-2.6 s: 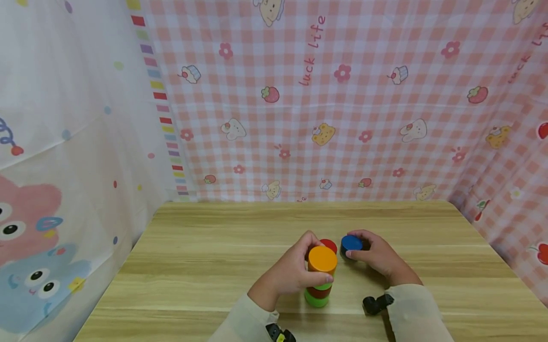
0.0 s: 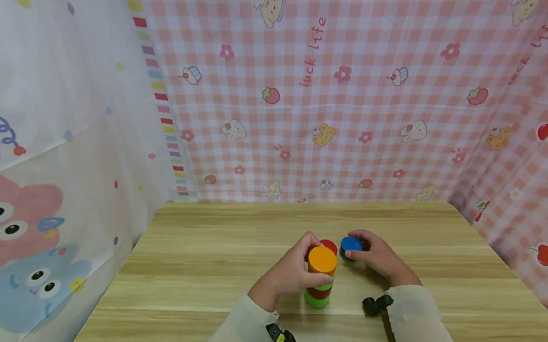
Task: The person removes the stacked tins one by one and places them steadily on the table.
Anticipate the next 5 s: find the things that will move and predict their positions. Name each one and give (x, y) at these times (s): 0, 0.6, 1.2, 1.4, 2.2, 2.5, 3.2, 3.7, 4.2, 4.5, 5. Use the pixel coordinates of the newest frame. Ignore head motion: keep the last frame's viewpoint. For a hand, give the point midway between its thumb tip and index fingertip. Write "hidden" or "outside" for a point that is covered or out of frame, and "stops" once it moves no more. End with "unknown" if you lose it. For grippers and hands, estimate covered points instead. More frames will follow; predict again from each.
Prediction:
right hand: (342, 240) (344, 235) (348, 223) (348, 217) (335, 219) (327, 231) (319, 247) (318, 253) stops

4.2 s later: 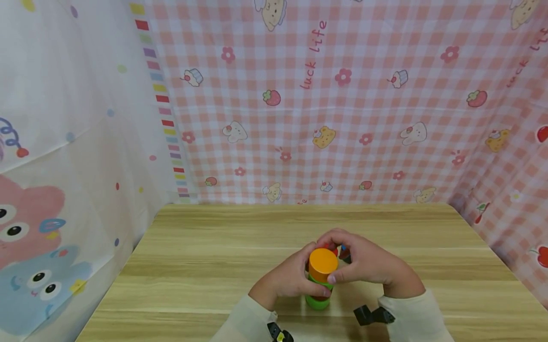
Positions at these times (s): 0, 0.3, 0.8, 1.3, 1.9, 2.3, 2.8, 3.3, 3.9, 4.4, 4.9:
orange round tin: (323, 265) (323, 265) (324, 261) (327, 258) (330, 254) (334, 251) (337, 248) (340, 246) (344, 243) (349, 240) (353, 239)
right hand: (319, 259) (318, 259) (319, 256) (321, 252) (324, 249) (326, 246) (330, 243) (332, 242) (337, 238) (342, 236) (345, 233)

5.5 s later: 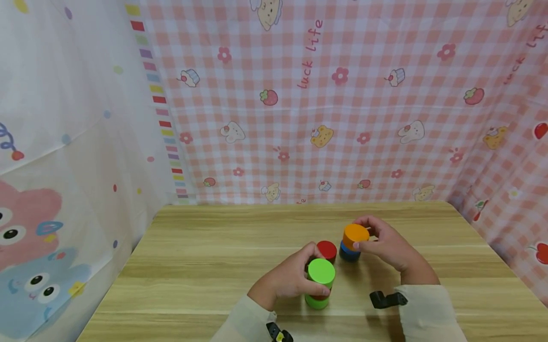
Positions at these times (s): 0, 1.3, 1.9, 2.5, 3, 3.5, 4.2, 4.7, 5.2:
orange round tin: (356, 237) (368, 237) (373, 237) (375, 238) (377, 241) (377, 244) stops
right hand: (348, 231) (359, 231) (363, 232) (366, 234) (369, 236) (369, 239) stops

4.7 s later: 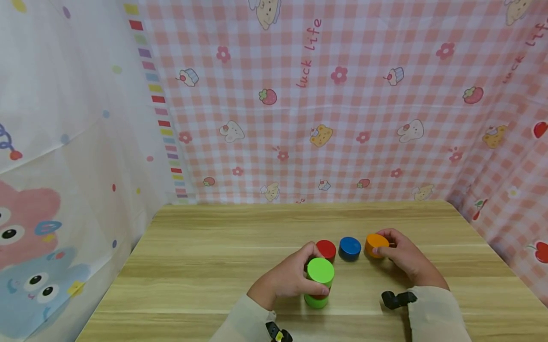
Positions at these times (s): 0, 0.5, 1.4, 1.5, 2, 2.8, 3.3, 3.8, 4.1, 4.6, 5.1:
right hand: (369, 240) (368, 241) (367, 242) (368, 242) (367, 243) (370, 232) (371, 221) (361, 217) (359, 217) (354, 217) (347, 221)

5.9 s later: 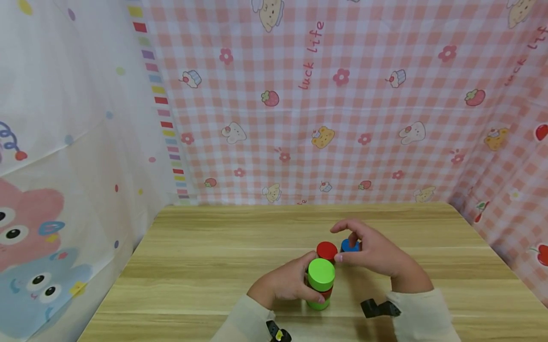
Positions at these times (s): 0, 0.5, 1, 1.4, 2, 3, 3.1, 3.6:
right hand: (330, 240) (326, 245) (322, 254) (320, 257) (318, 264) (318, 269) stops

